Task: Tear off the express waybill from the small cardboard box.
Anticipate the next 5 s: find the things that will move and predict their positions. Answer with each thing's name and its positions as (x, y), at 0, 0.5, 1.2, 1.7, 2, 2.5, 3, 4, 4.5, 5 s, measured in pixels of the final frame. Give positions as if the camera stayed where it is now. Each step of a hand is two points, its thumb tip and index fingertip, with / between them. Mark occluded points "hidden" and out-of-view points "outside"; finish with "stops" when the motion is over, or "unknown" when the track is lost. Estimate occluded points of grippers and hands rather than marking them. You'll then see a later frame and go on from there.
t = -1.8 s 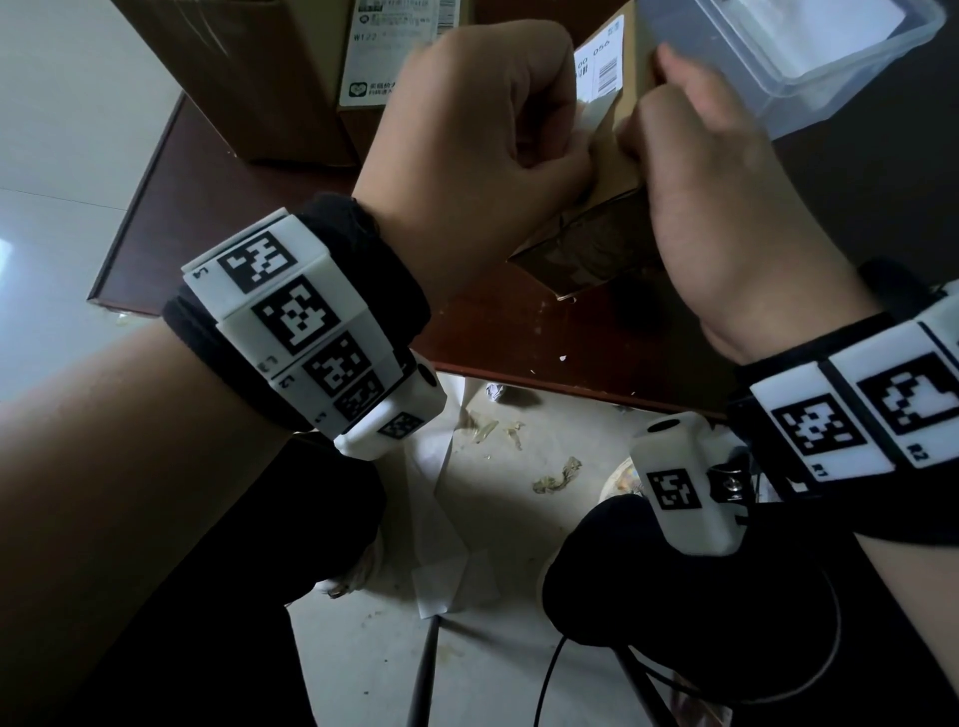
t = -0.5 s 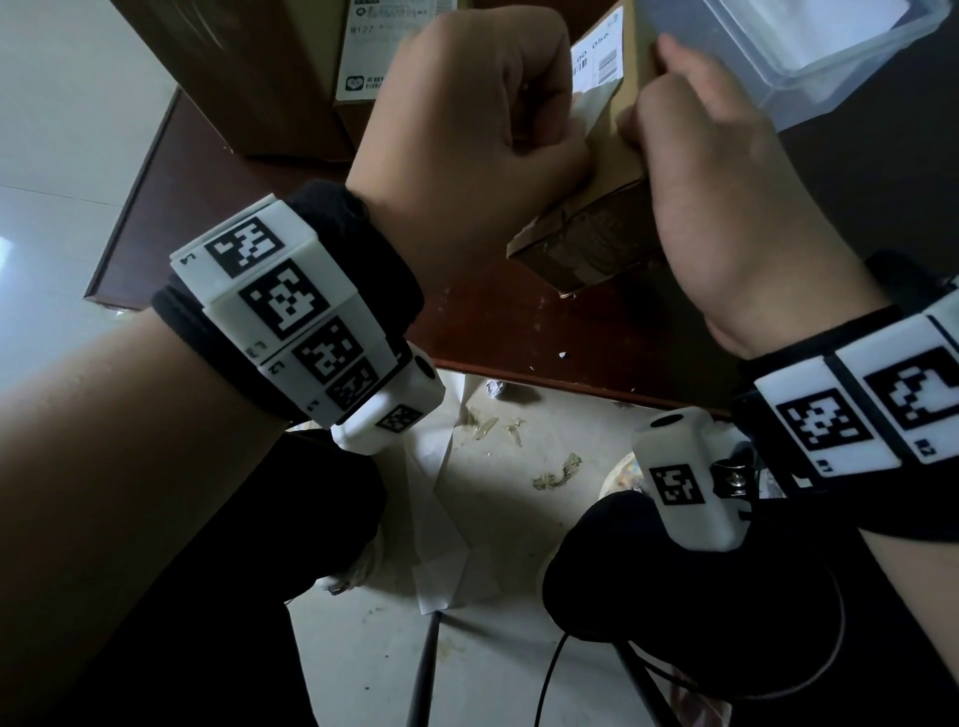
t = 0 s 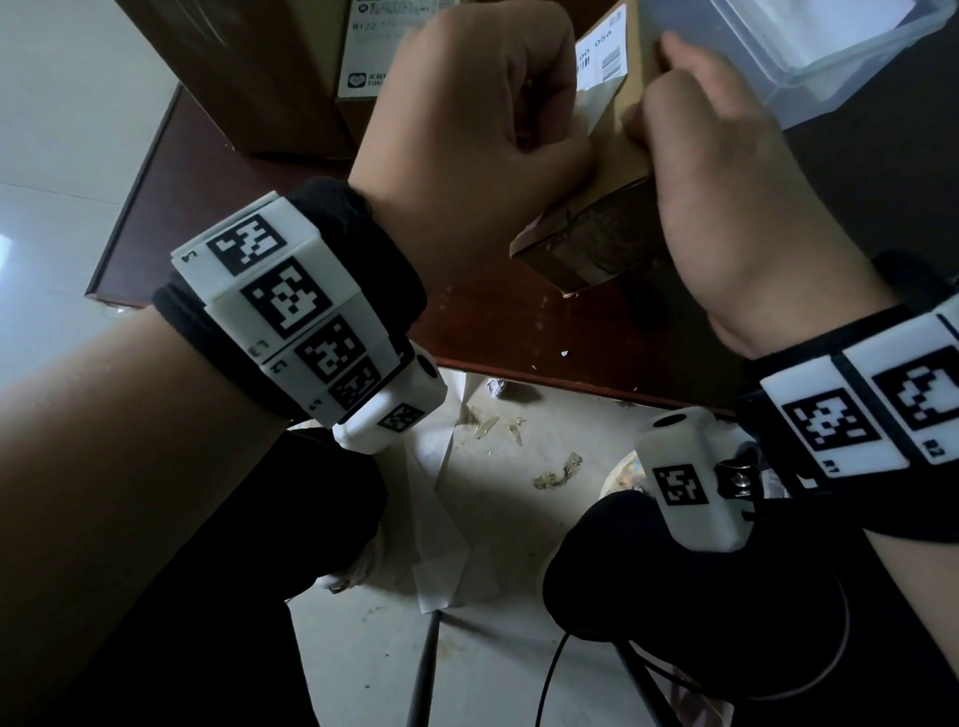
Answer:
white express waybill: (593, 87) (594, 85) (595, 85) (594, 88) (596, 84) (584, 120) (585, 58) (560, 94) (562, 86) (557, 92)
left hand: (569, 123)/(538, 133) (569, 109)/(543, 121) (573, 101)/(554, 107) (561, 106)/(548, 117) (562, 97)/(542, 124) (571, 89)/(619, 79) (544, 114)/(551, 143) (598, 83)/outside (588, 77)/(557, 98) (588, 77)/(539, 113)
right hand: (647, 73)/(632, 36) (652, 68)/(595, 88) (655, 73)/(595, 101) (659, 70)/(614, 112) (660, 73)/(619, 93) (654, 63)/(608, 73) (625, 85)/(591, 52) (633, 72)/(578, 96) (636, 87)/(632, 25) (647, 85)/(600, 54)

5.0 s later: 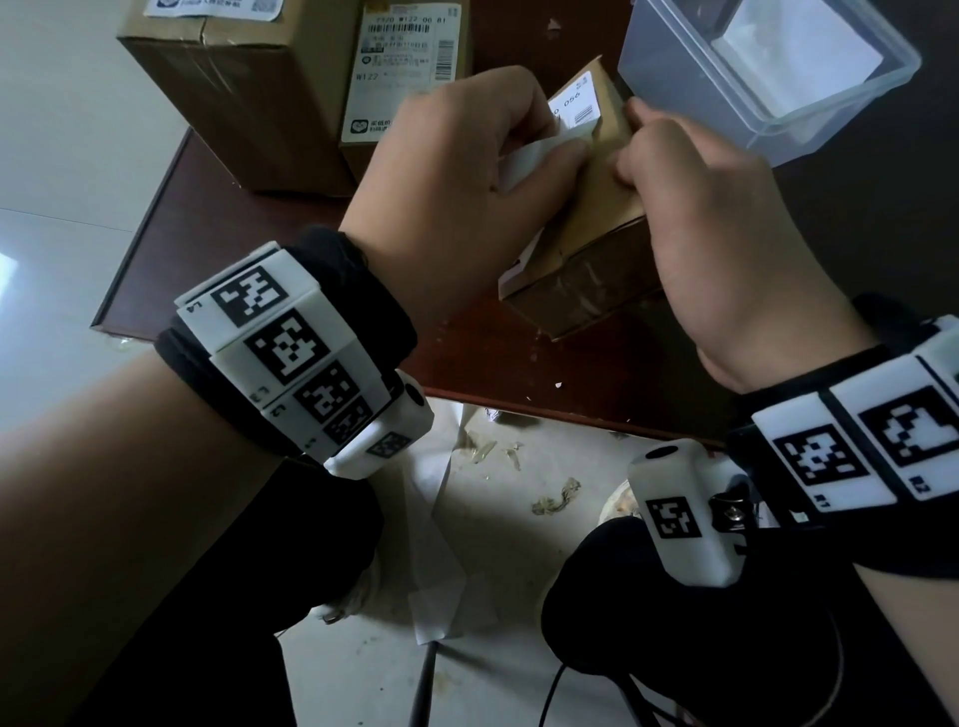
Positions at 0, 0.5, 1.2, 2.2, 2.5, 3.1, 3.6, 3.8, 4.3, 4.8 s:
small brown cardboard box: (593, 217) (602, 219) (625, 228) (628, 230) (629, 229) (631, 230) (635, 228) (634, 228) (639, 230) (642, 233)
white express waybill: (547, 145) (543, 146) (558, 163) (554, 168) (552, 167) (553, 168) (560, 220) stops
left hand: (576, 134)/(531, 163) (575, 127)/(531, 165) (589, 136)/(544, 180) (582, 145)/(545, 177) (580, 146)/(540, 177) (579, 142)/(539, 171) (573, 132)/(537, 166) (576, 129)/(539, 166) (572, 128)/(532, 164) (576, 129)/(540, 160)
right hand: (630, 140)/(587, 110) (635, 102)/(594, 167) (654, 129)/(646, 183) (651, 123)/(642, 177) (649, 127)/(644, 173) (660, 115)/(648, 159) (666, 106)/(644, 161) (667, 106)/(643, 159) (672, 91)/(637, 150) (673, 96)/(636, 154)

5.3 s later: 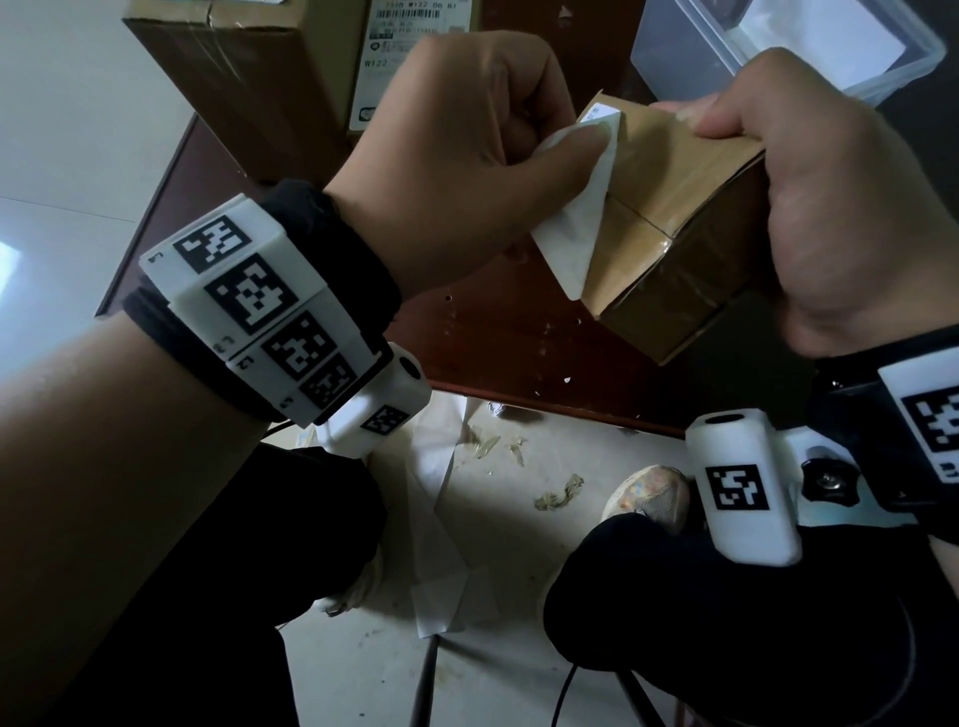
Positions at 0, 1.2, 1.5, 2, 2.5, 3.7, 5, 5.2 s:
small brown cardboard box: (665, 229) (622, 237) (618, 239) (624, 202) (595, 213) (598, 223) (610, 223) (612, 226)
white express waybill: (577, 210) (554, 208) (539, 153) (563, 126) (566, 101) (541, 134) stops
left hand: (593, 119)/(548, 157) (554, 128)/(581, 157) (654, 94)/(594, 163) (603, 144)/(570, 145) (568, 125)/(568, 139) (571, 147)/(540, 186) (572, 142)/(555, 157) (572, 142)/(565, 147)
right hand: (702, 96)/(647, 146) (669, 97)/(649, 168) (665, 95)/(626, 188) (688, 85)/(725, 205) (569, 126)/(593, 78) (619, 127)/(575, 161) (609, 99)/(615, 202) (617, 91)/(620, 198)

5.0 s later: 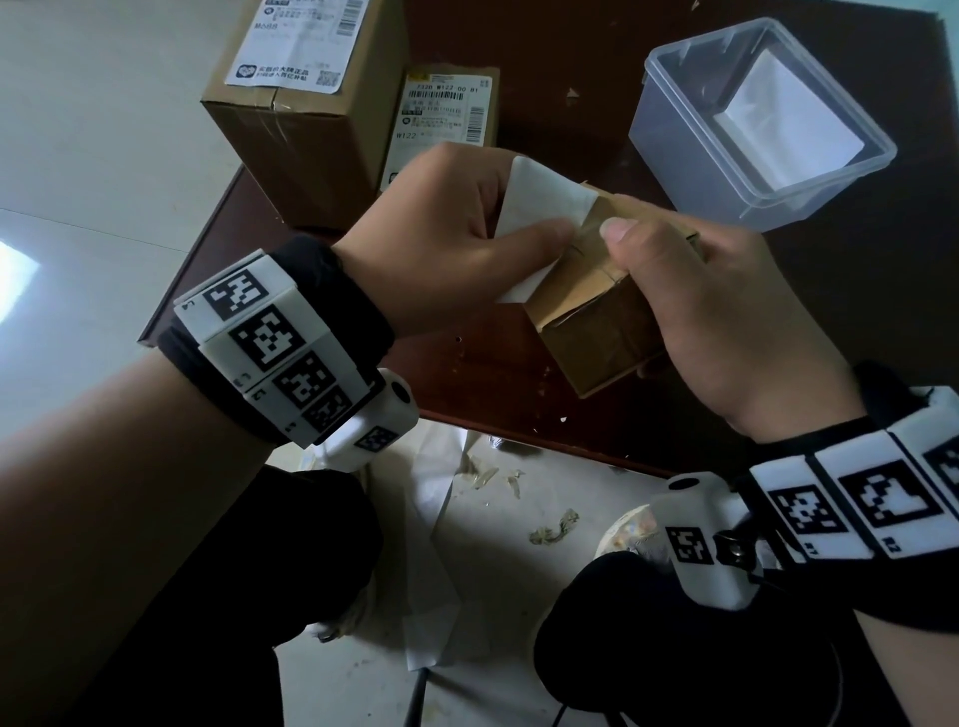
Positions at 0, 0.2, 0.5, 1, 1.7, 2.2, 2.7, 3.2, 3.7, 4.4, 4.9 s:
white express waybill: (538, 214) (540, 213) (537, 213) (535, 213) (533, 212) (534, 207) (537, 199) (559, 188) (546, 190) (535, 197) (528, 198)
left hand: (571, 222)/(557, 236) (571, 222)/(566, 226) (564, 223)/(566, 218) (554, 222)/(549, 227) (552, 222)/(546, 226) (556, 220)/(551, 223) (553, 211)/(541, 223) (567, 195)/(562, 205) (553, 196)/(562, 201) (543, 201)/(549, 206) (538, 199)/(544, 203)
right hand: (602, 196)/(601, 286) (608, 190)/(606, 280) (603, 193)/(606, 288) (600, 199)/(607, 301) (604, 202)/(602, 294) (604, 212)/(607, 303) (615, 186)/(602, 295) (630, 192)/(656, 304) (619, 195)/(634, 285) (615, 193)/(598, 262) (615, 195)/(587, 261)

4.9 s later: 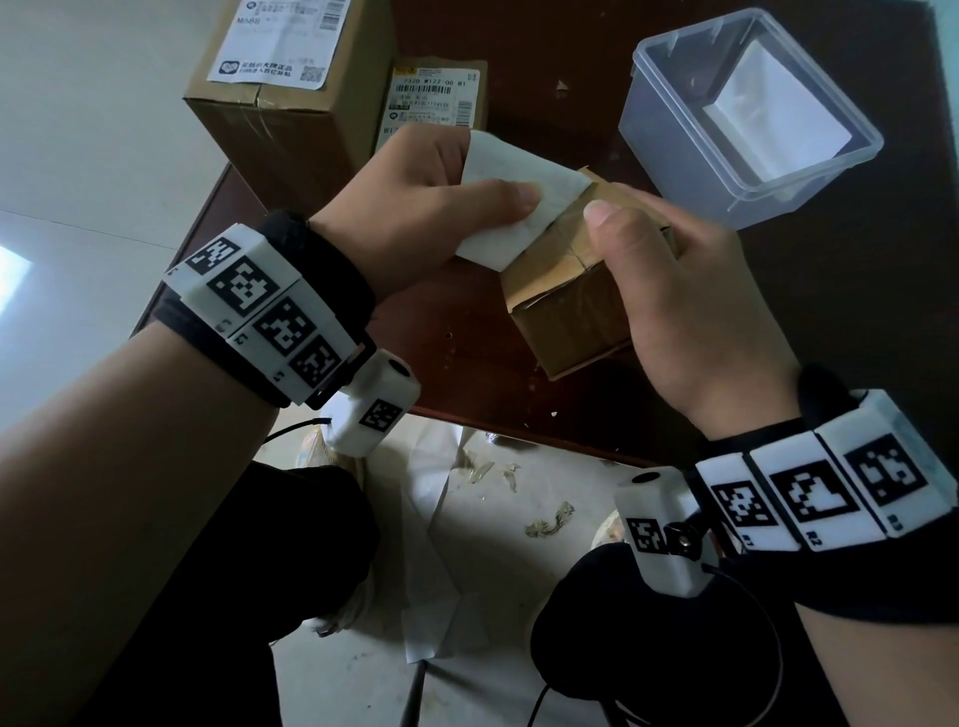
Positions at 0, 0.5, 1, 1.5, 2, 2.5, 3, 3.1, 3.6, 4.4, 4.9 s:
small brown cardboard box: (577, 277) (574, 279) (576, 278) (574, 278) (571, 277) (571, 277) (571, 267) (574, 260) (551, 255) (551, 276) (560, 301)
white express waybill: (515, 193) (508, 196) (506, 197) (500, 198) (495, 197) (493, 197) (498, 190) (501, 183) (483, 225) (505, 229) (510, 250)
left hand: (525, 194)/(532, 199) (519, 196)/(530, 196) (516, 196)/(527, 198) (505, 192)/(519, 195) (497, 190)/(511, 194) (494, 185)/(509, 195) (490, 145)/(515, 180) (475, 110)/(514, 169) (469, 168)/(511, 196) (546, 242)/(517, 235) (549, 249)/(532, 232)
right hand: (600, 191)/(574, 257) (589, 196)/(589, 265) (596, 196)/(570, 252) (602, 196)/(563, 247) (601, 205)/(560, 242) (604, 201)/(558, 233) (598, 207)/(564, 196) (586, 211)/(590, 162) (539, 247)/(586, 146) (555, 259)/(557, 249) (540, 262)/(552, 253)

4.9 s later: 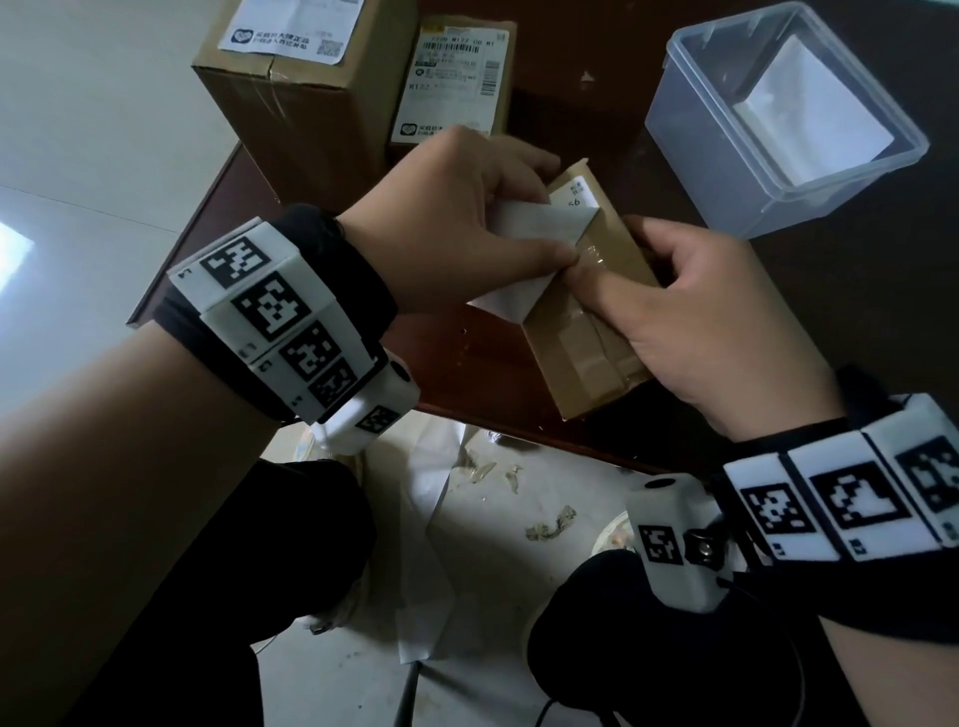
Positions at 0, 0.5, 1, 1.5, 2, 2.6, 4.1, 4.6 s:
small brown cardboard box: (584, 300) (580, 285) (577, 289) (574, 289) (574, 291) (572, 288) stops
white express waybill: (533, 244) (551, 226) (542, 221) (547, 221) (562, 225) (552, 222) (536, 222) (537, 221)
left hand: (576, 244)/(556, 227) (578, 226)/(543, 237) (587, 232)/(530, 202) (582, 235)/(546, 235) (575, 205)/(551, 242) (583, 217)/(548, 250) (571, 220)/(552, 235) (563, 217)/(546, 236)
right hand: (566, 258)/(577, 250) (570, 249)/(578, 262) (565, 247)/(573, 271) (567, 253)/(577, 267) (571, 257)/(587, 294) (564, 254)/(589, 289) (564, 251)/(582, 285) (568, 237)/(580, 265)

